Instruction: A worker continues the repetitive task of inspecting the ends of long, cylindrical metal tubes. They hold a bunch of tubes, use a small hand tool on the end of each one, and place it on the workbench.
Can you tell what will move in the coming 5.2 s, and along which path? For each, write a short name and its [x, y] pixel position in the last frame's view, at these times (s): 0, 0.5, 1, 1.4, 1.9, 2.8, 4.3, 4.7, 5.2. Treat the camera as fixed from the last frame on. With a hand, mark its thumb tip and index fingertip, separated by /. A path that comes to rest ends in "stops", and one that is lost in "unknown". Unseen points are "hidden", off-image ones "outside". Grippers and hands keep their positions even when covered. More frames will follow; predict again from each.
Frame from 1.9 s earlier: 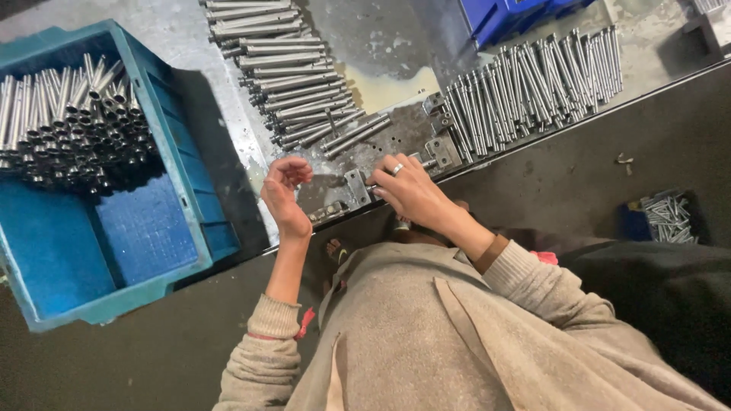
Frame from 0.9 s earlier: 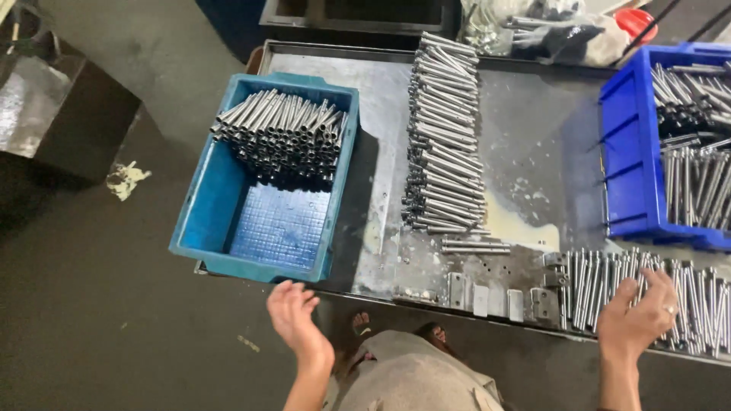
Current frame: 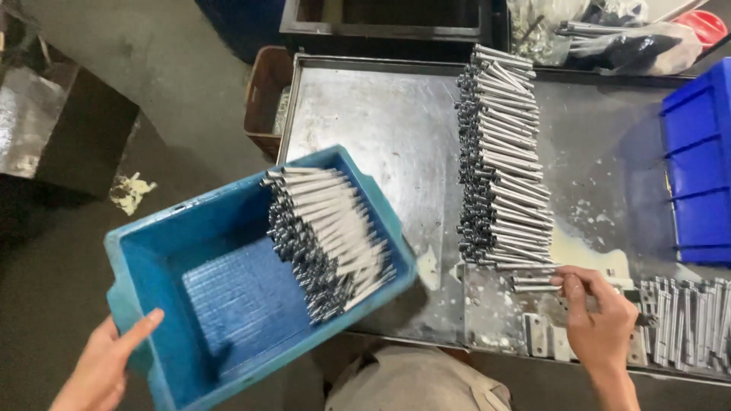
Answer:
teal plastic bin of tubes: [257, 280] [313, 191] [362, 181] [360, 166] stops
bundle of metal tubes: hidden hidden hidden hidden [339, 213] [345, 220] [516, 305] [512, 308] [536, 327]
steel tube: [594, 292] [615, 318] [606, 333] [605, 323] [658, 374] [646, 400] [503, 383] [531, 397] [597, 346]
left hand: [166, 311]/[165, 298] [323, 83]/[290, 77] [421, 86]/[405, 64] [393, 220]/[336, 174] [390, 207]/[330, 169] [366, 198]/[354, 188] [547, 319]/[532, 312] [547, 323]/[534, 313] [564, 336]/[557, 315]
right hand: [574, 278]/[563, 270] [610, 291]/[598, 284] [602, 313]/[586, 304] [589, 314]/[571, 304] [640, 363]/[620, 358] [623, 387]/[606, 379] [503, 351]/[491, 368] [525, 394]/[515, 381] [565, 347]/[567, 341]

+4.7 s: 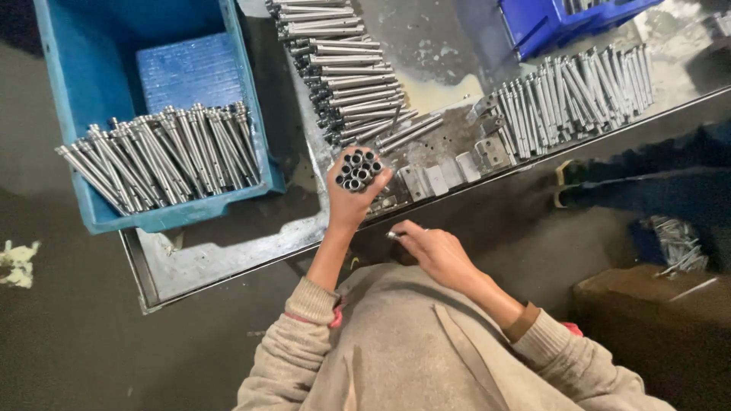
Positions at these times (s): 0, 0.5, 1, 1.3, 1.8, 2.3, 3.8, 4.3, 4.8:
bundle of metal tubes: [359, 171] [387, 178] [367, 172] [363, 180] [365, 178] [363, 179] [365, 177] [365, 173] [350, 172]
steel tube: [413, 241] [458, 171] [460, 185] hidden hidden hidden hidden hidden hidden
steel tube: hidden hidden hidden hidden [411, 170] [396, 239] hidden hidden hidden
steel tube: hidden hidden hidden hidden hidden [409, 157] [409, 157] [411, 160] [412, 217]
left hand: [393, 169]/[380, 166] [415, 174]/[399, 158] [392, 160]/[378, 157] [386, 163]/[370, 161] [394, 164]/[380, 158] [384, 166]/[377, 161] [384, 159]/[377, 158] [383, 154]/[376, 150] [367, 157]/[364, 157]
right hand: [406, 241]/[399, 235] [434, 185]/[436, 180] [438, 201]/[441, 195] [542, 100]/[571, 74] [419, 164]/[413, 171] [395, 220]/[384, 235] [576, 79]/[601, 59] [420, 151]/[410, 137] [434, 157]/[412, 180]

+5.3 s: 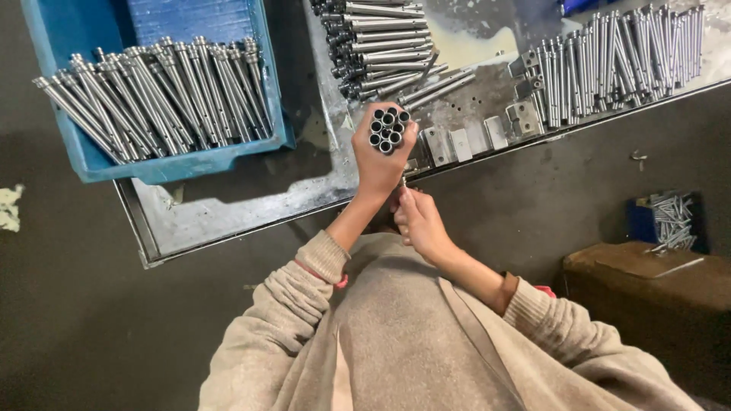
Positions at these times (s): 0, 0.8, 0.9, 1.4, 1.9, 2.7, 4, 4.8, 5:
bundle of metal tubes: [388, 131] [405, 141] [405, 140] [396, 144] [382, 131] [378, 135] [386, 136] [387, 158] [403, 144]
steel tube: [407, 205] [478, 142] [481, 157] hidden hidden hidden hidden hidden hidden
steel tube: hidden hidden hidden hidden [424, 135] [406, 209] [485, 135] hidden hidden
left hand: [414, 122]/[404, 113] [431, 135]/[425, 124] [432, 132]/[423, 119] [423, 131]/[420, 127] [412, 116]/[406, 114] [407, 122]/[401, 122] [408, 115]/[407, 124] [418, 127]/[407, 124] [430, 132]/[415, 118]
right hand: [406, 189]/[392, 207] [460, 153]/[461, 146] [459, 158]/[462, 154] [592, 62]/[620, 38] [424, 123]/[414, 117] [405, 195]/[392, 208] [458, 147]/[457, 142] [592, 58]/[623, 23] [424, 137]/[421, 124]

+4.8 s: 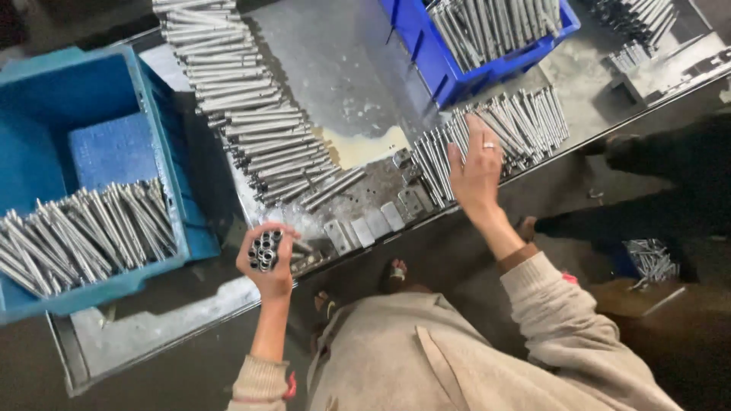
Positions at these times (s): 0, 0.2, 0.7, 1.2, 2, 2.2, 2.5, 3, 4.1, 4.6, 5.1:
bundle of metal tubes: [268, 250] [282, 235] [270, 233] [263, 230] [278, 232] [275, 228] [268, 237] stops
steel tube: hidden [311, 222] [325, 289] [318, 291] [376, 225] [383, 230] hidden hidden hidden hidden hidden
steel tube: hidden hidden hidden hidden hidden hidden hidden [295, 214] [366, 241] [372, 210] hidden
left hand: [293, 218]/[285, 217] [304, 221]/[291, 212] [289, 218]/[284, 215] [289, 222]/[284, 217] [301, 218]/[298, 212] [296, 215]/[290, 209] [290, 213]/[284, 215] [292, 222]/[292, 212] [286, 218]/[282, 211] [291, 216]/[287, 211] [282, 214]/[277, 201]
right hand: [446, 135]/[458, 108] [312, 222]/[306, 212] [312, 262]/[303, 282] [306, 259]/[307, 282] [355, 230]/[356, 227] [362, 245]/[364, 239] [481, 119]/[497, 98] [304, 227]/[293, 220] [358, 247]/[344, 238] [350, 225]/[353, 221] [488, 121]/[508, 93]

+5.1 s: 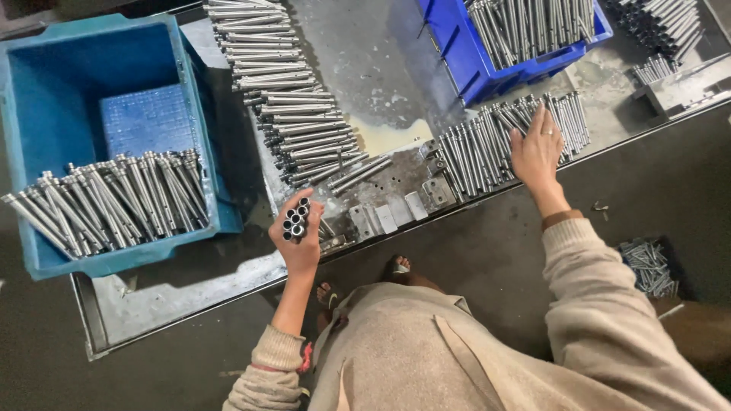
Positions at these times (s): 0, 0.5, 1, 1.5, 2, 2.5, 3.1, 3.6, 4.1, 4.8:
steel tube: hidden [335, 210] [333, 277] [337, 284] [404, 215] [401, 220] [396, 206] hidden hidden hidden
steel tube: hidden hidden hidden hidden hidden hidden hidden hidden [345, 257] [334, 311]
left hand: [315, 203]/[311, 190] [323, 204]/[324, 205] [306, 201]/[312, 212] [315, 202]/[317, 209] [313, 204]/[315, 205] [316, 202]/[315, 200] [314, 200]/[315, 198] [330, 208]/[328, 208] [312, 207]/[316, 196] [309, 202]/[318, 197]
right hand: [514, 131]/[536, 106] [344, 208]/[340, 213] [327, 255]/[320, 275] [329, 254]/[329, 277] [388, 222]/[385, 214] [379, 234]/[381, 228] [375, 222]/[375, 219] [463, 148]/[477, 122] [342, 245]/[332, 259] [328, 306]/[318, 299]

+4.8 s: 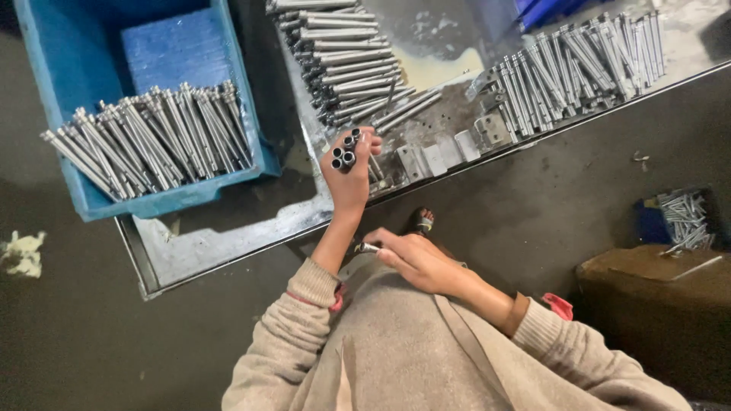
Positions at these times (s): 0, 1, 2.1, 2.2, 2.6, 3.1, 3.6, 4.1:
bundle of metal tubes: [349, 153] [364, 157] [355, 161] [354, 161] [354, 164] [354, 164] [353, 168] [360, 161]
row of steel tubes: [580, 71] [580, 71] [622, 65] [622, 64] [618, 70] [626, 66] [633, 71] [635, 66]
left hand: [367, 137]/[375, 132] [369, 140]/[374, 139] [359, 140]/[365, 135] [358, 140]/[365, 136] [351, 142]/[358, 138] [350, 141]/[356, 138] [348, 142]/[352, 139] [352, 139]/[358, 139]
right hand: [385, 249]/[373, 242] [539, 78]/[576, 43] [549, 66]/[588, 38] [556, 61]/[591, 32] [532, 58]/[531, 47] [527, 52]/[532, 52] [530, 58]/[537, 55] [573, 32]/[579, 41]

